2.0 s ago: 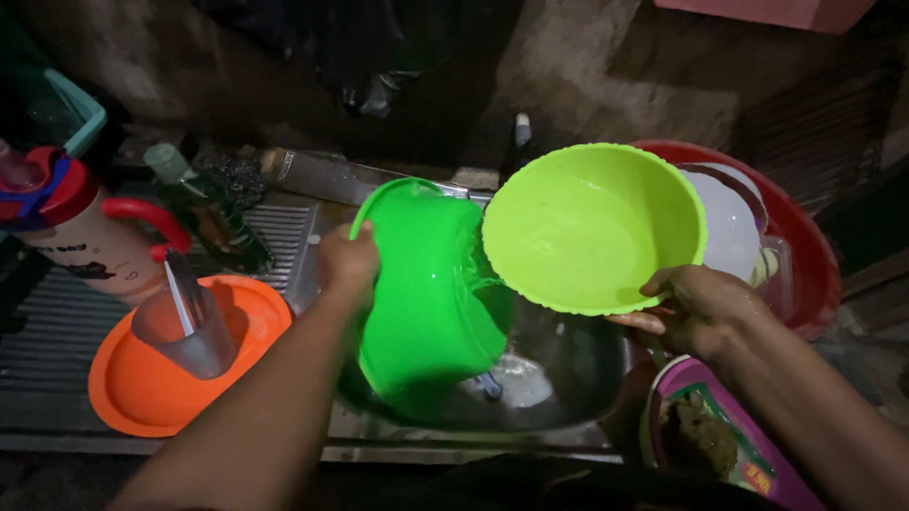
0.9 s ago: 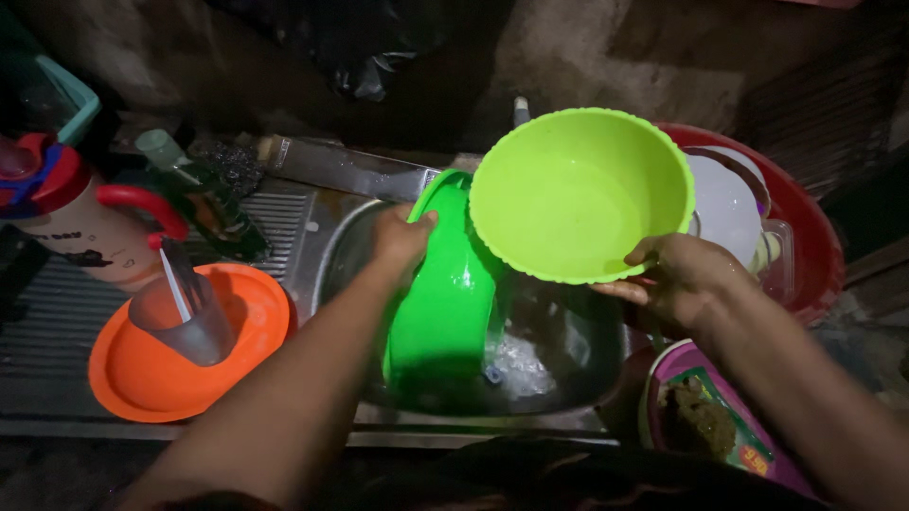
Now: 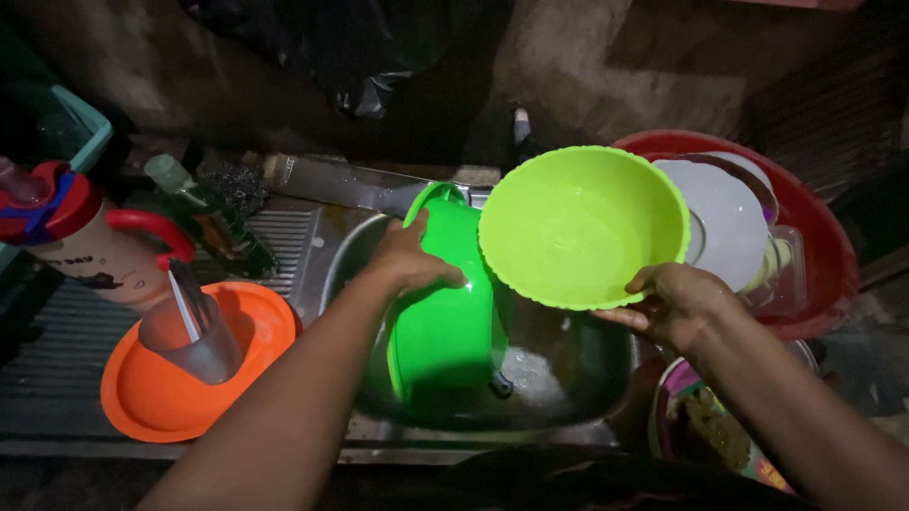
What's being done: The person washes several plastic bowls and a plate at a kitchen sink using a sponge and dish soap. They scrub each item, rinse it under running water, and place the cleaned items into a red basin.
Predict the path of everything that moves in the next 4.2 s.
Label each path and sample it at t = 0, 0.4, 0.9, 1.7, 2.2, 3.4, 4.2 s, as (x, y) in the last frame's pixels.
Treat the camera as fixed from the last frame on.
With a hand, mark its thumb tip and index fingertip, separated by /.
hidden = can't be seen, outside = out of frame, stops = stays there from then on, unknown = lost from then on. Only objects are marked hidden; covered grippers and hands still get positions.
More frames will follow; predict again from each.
green plastic basin with flower print: (443, 301) (443, 301) (449, 310) (459, 318) (442, 312) (424, 317) (400, 269)
lime scalloped plastic bowl: (584, 227) (584, 224) (554, 175) (545, 149) (559, 137) (555, 196) (495, 323)
left hand: (456, 286)/(418, 209) (450, 284)/(418, 208) (428, 251)/(424, 219) (454, 243)/(445, 226) (467, 251)/(485, 226) (454, 266)/(405, 202) (376, 192)/(368, 152)
right hand: (629, 282)/(626, 274) (627, 276)/(621, 269) (614, 221)/(620, 202) (602, 202)/(615, 172) (613, 200)/(640, 140) (617, 237)/(637, 178) (543, 311)/(554, 283)

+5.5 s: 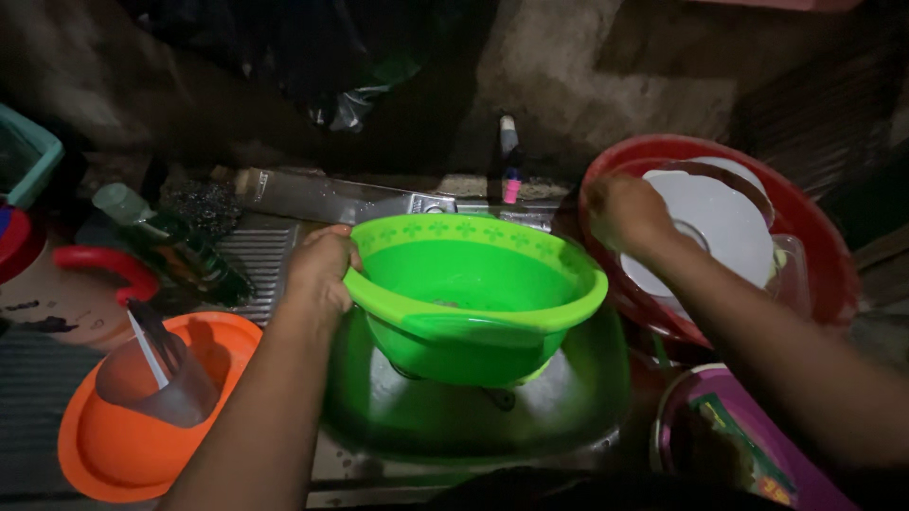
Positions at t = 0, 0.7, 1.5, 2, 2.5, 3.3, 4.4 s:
green plastic basin with flower print: (472, 298) (480, 295) (441, 277) (433, 269) (440, 280) (440, 281) (436, 268)
left hand: (351, 256)/(347, 229) (360, 262)/(358, 236) (354, 241)/(353, 227) (358, 287)/(355, 265) (353, 266)/(348, 252) (359, 281)/(354, 260) (368, 264)/(366, 239)
right hand: (598, 213)/(593, 207) (539, 167)/(548, 166) (525, 277)/(522, 258) (522, 296)/(522, 296) (530, 285)/(526, 264) (543, 168)/(545, 159) (467, 354)/(460, 350)

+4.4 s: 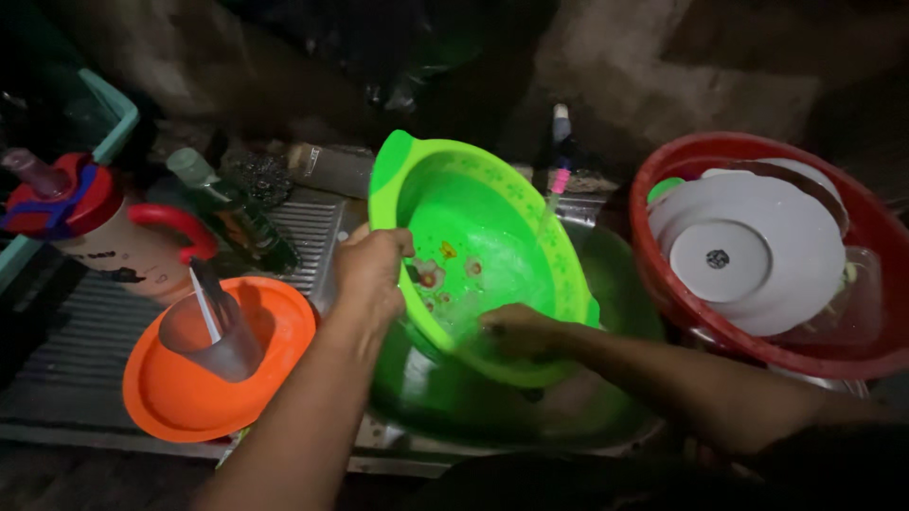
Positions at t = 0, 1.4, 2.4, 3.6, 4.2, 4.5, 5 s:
green plastic basin with flower print: (480, 258) (482, 259) (533, 292) (527, 236) (540, 290) (542, 276) (524, 275)
left hand: (413, 248)/(413, 223) (420, 237)/(420, 214) (418, 315)/(427, 304) (469, 286)/(484, 287) (448, 336)/(455, 334) (449, 327)/(458, 319) (430, 297)/(435, 287)
right hand: (500, 348)/(494, 342) (509, 345)/(505, 333) (635, 235)/(620, 233) (575, 304)/(593, 259) (611, 247)/(608, 246) (641, 206)/(629, 237) (632, 214)/(625, 231)

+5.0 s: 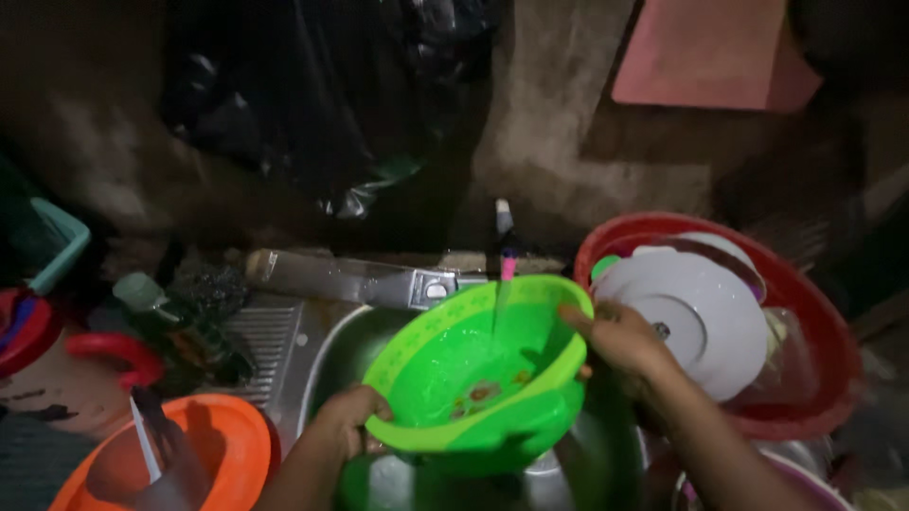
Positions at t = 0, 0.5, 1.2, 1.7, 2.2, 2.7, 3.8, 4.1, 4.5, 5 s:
green plastic basin with flower print: (480, 375) (452, 364) (432, 342) (435, 348) (442, 361) (447, 354) (446, 376) (447, 370) stops
left hand: (391, 409)/(396, 397) (365, 380)/(367, 364) (356, 325)/(351, 324) (380, 357)/(374, 352) (358, 319)/(354, 312) (368, 329)/(374, 343) (409, 414)/(373, 346) (410, 415)/(360, 354) (407, 412)/(350, 358) (407, 419)/(348, 369)
right hand: (564, 308)/(564, 322) (534, 369)/(530, 370) (519, 365)/(505, 372) (517, 407)/(507, 399) (525, 381)/(516, 371) (513, 411)/(500, 391) (481, 381)/(484, 376) (470, 438)/(459, 425) (464, 450)/(456, 445) (484, 432)/(465, 420)

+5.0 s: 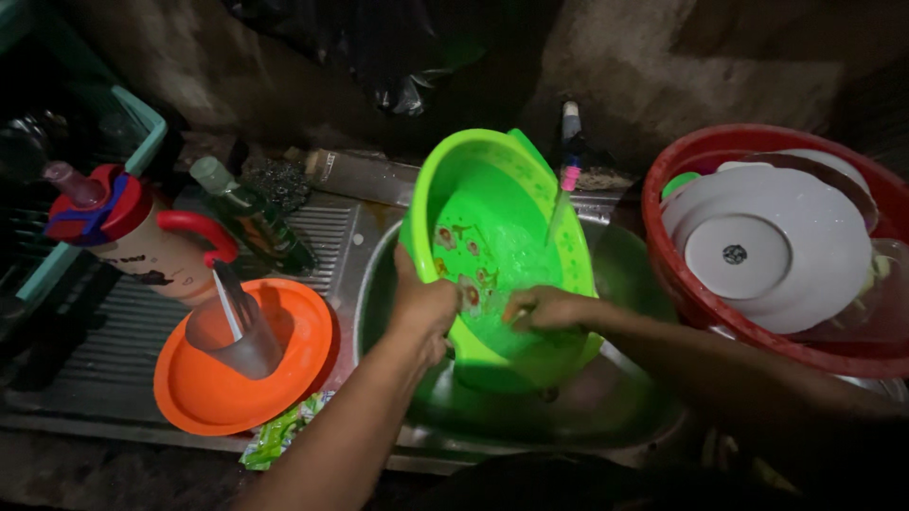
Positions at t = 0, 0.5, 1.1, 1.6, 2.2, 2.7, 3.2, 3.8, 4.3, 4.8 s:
green plastic basin with flower print: (500, 258) (496, 253) (487, 253) (488, 273) (509, 304) (539, 306) (544, 302) (488, 293) (522, 294) (491, 282)
left hand: (457, 302)/(400, 250) (449, 297)/(403, 234) (449, 301)/(386, 244) (432, 303)/(434, 276) (426, 332)/(424, 323) (468, 322)/(464, 308) (450, 303)/(442, 302) (397, 264)/(406, 259) (558, 181)/(497, 180) (440, 155)/(440, 179)
right hand: (527, 328)/(509, 315) (506, 337)/(497, 322) (536, 308)/(525, 273) (558, 281)/(569, 233) (608, 255)/(611, 262) (622, 275)/(623, 275) (644, 264)/(648, 263) (601, 303)/(594, 307) (526, 350)/(520, 346) (594, 314)/(588, 315)

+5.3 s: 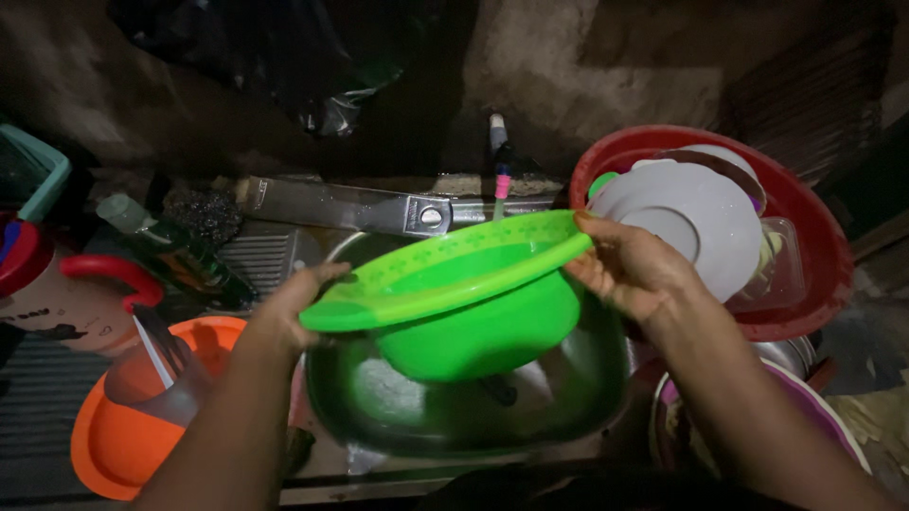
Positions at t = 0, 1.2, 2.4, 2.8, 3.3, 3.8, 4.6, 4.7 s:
green plastic basin with flower print: (457, 295) (505, 298) (494, 295) (494, 308) (486, 285) (442, 262) (429, 260) (425, 257)
left hand: (348, 266)/(362, 284) (393, 343)/(401, 343) (410, 347)/(419, 341) (406, 344)/(410, 317) (380, 300)/(391, 302) (321, 247)/(339, 236) (311, 243)/(326, 224) (318, 243)/(325, 224)
right hand: (585, 219)/(567, 220) (631, 230)/(660, 204) (518, 310)/(500, 304) (597, 311)/(567, 257) (530, 335)/(512, 292) (483, 342)/(483, 318) (483, 344)/(476, 323) (483, 363)/(476, 343)

